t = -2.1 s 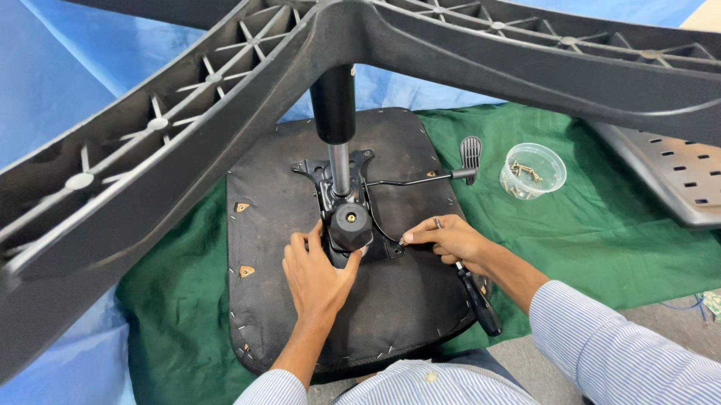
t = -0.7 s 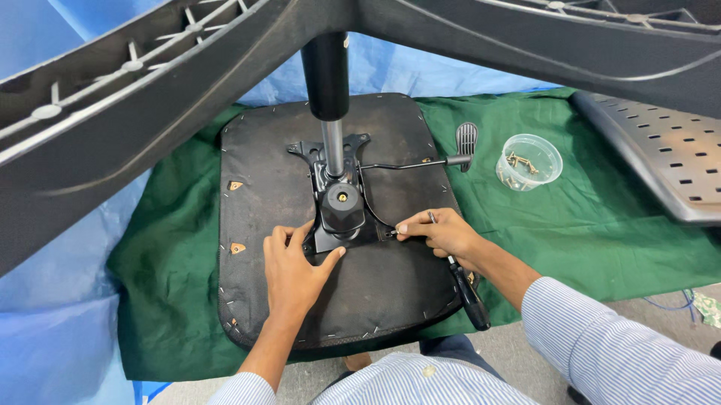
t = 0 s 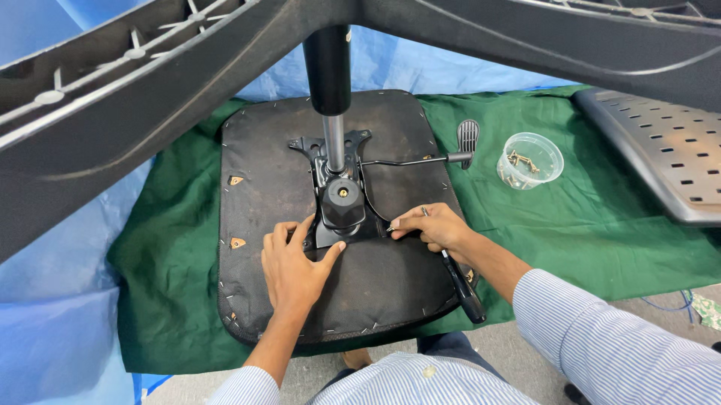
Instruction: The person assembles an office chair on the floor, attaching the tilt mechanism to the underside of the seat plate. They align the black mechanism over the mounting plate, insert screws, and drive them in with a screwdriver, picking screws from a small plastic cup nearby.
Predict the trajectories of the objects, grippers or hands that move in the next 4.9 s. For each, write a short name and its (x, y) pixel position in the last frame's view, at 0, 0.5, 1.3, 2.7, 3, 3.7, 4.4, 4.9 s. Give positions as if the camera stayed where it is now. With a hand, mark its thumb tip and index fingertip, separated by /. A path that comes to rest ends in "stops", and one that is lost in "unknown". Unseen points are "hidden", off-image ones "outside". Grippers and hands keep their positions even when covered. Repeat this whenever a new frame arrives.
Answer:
black-handled screwdriver: (455, 271) (454, 273) (439, 229) (453, 210) (451, 211) (428, 201) (412, 192) (410, 196)
left hand: (341, 246)/(311, 218) (337, 243)/(310, 228) (391, 232)/(386, 223) stops
right hand: (398, 225)/(396, 227) (391, 225)/(399, 227) (411, 183)/(401, 179) (464, 220)/(461, 200) (460, 220)/(453, 200) (433, 205)/(428, 192) (416, 198)/(409, 178) (410, 198)/(412, 184)

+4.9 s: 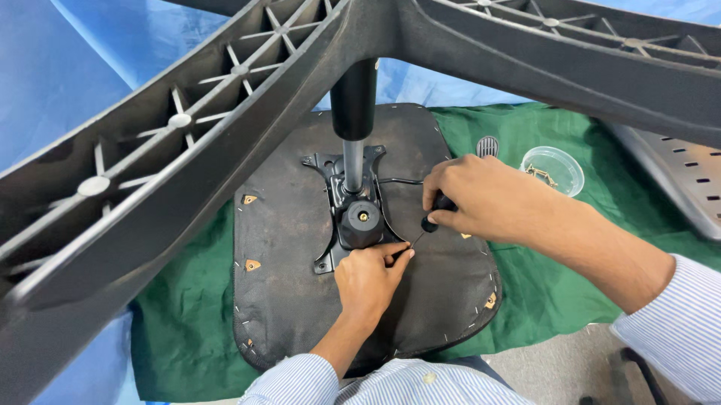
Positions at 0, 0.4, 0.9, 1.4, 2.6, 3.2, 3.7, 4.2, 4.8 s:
left hand: (411, 254)/(403, 243) (411, 256)/(403, 248) (412, 259)/(404, 250) (410, 257)/(404, 247) (442, 220)/(424, 187) (436, 214)/(417, 187) (442, 216)/(423, 178) (443, 220)/(426, 184) (439, 221)/(427, 188)
right hand: (433, 223)/(434, 207) (446, 216)/(420, 206) (429, 222)/(427, 195) (417, 221)/(416, 195) (440, 204)/(429, 180) (443, 195)/(430, 180) (440, 198)/(432, 176) (437, 204)/(435, 184) (444, 197)/(439, 182)

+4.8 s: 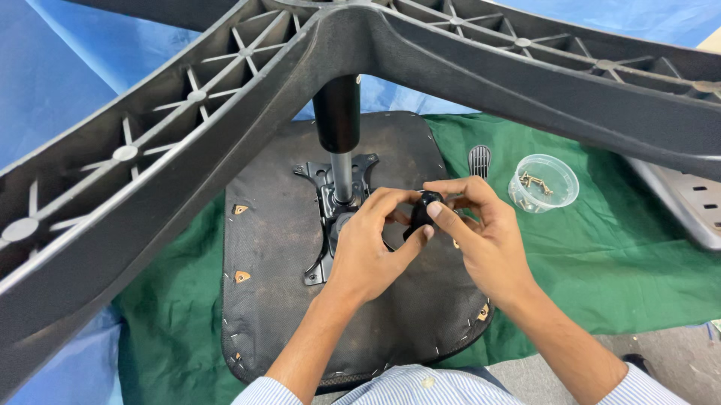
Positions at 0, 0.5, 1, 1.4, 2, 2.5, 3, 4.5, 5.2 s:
left hand: (430, 235)/(418, 200) (434, 232)/(415, 206) (437, 230)/(416, 204) (432, 226)/(416, 205) (430, 234)/(413, 208) (430, 268)/(408, 222) (400, 267)/(405, 257) (416, 265)/(406, 237) (413, 261)/(413, 243)
right hand: (434, 210)/(430, 193) (431, 206)/(427, 194) (430, 205)/(424, 194) (427, 204)/(426, 194) (420, 207)/(434, 197) (429, 202)/(442, 198) (422, 208)/(445, 204) (428, 180)/(416, 178) (411, 186)/(408, 186)

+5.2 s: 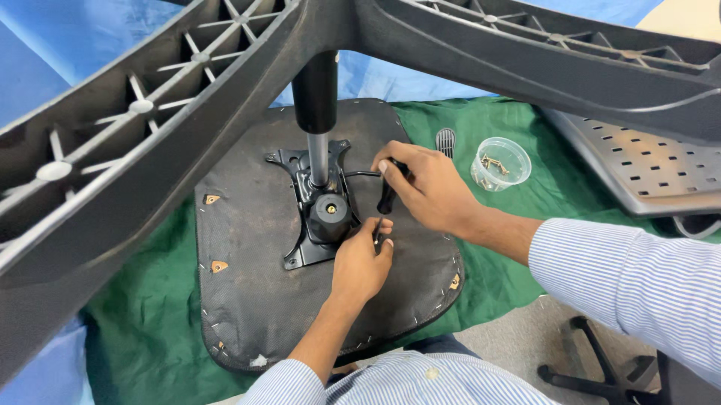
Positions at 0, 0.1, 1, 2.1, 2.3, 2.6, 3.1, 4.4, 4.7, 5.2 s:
black-handled screwdriver: (386, 202) (380, 204) (380, 201) (389, 204) (383, 205) (382, 207) (384, 221) (394, 206) (392, 214) (383, 213)
right hand: (384, 164)/(381, 165) (370, 169)/(368, 171) (368, 162)/(369, 165) (404, 169)/(392, 159) (390, 168)/(378, 159) (381, 177)/(374, 166) (372, 198)/(381, 196) (410, 165)/(390, 180) (405, 181)/(391, 191) (386, 187)/(379, 202)

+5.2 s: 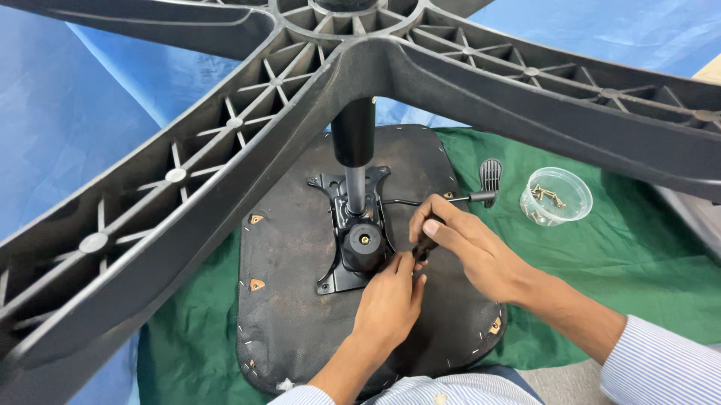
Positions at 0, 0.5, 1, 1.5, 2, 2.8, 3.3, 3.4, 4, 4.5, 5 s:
black-handled screwdriver: (422, 250) (437, 250) (434, 244) (426, 246) (430, 243) (432, 243) (430, 242) (436, 238) (453, 241) (447, 250) (442, 243)
left hand: (424, 277)/(416, 262) (414, 279)/(419, 249) (418, 280)/(415, 261) (411, 282)/(412, 264) (413, 278)/(413, 260) (448, 248)/(432, 190) (463, 242)/(461, 202) (465, 240)/(466, 188) (492, 231)/(492, 223) (459, 228)/(465, 248) (468, 198)/(474, 225)
right hand: (427, 224)/(420, 238) (437, 206)/(448, 221) (443, 214)/(454, 216) (435, 219)/(426, 221) (448, 209)/(430, 214) (447, 222)/(433, 212) (449, 254)/(438, 242) (429, 272)/(423, 256) (416, 271)/(412, 241) (416, 274)/(420, 260) (414, 281)/(424, 280)

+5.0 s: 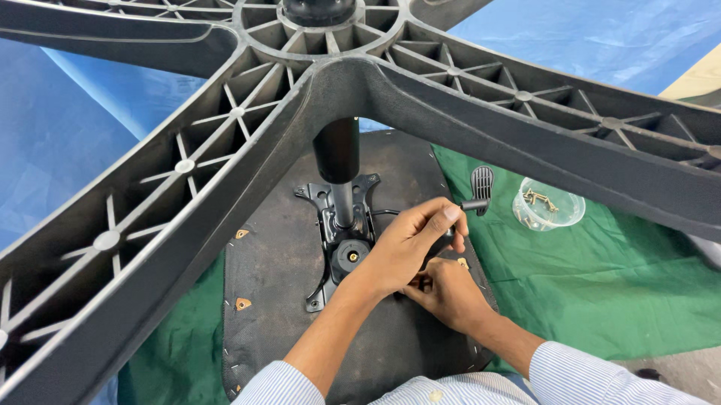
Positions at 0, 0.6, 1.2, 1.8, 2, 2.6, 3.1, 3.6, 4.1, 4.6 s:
black-handled screwdriver: (431, 252) (448, 256) (438, 250) (443, 247) (438, 249) (426, 271) (426, 263) (424, 265) (430, 264) (423, 262)
left hand: (454, 208)/(463, 236) (468, 222)/(471, 246) (470, 239)/(469, 243) (430, 203)/(458, 230) (425, 201)/(457, 232) (403, 286)/(407, 266) (401, 289)/(405, 270) stops
right hand: (406, 290)/(417, 288) (417, 285)/(417, 267) (412, 290)/(415, 271) (462, 252)/(440, 212) (445, 256)/(422, 223) (446, 284)/(429, 257) (426, 264)/(441, 235) (432, 269)/(432, 245) (450, 272)/(435, 246) (426, 260)/(432, 233)

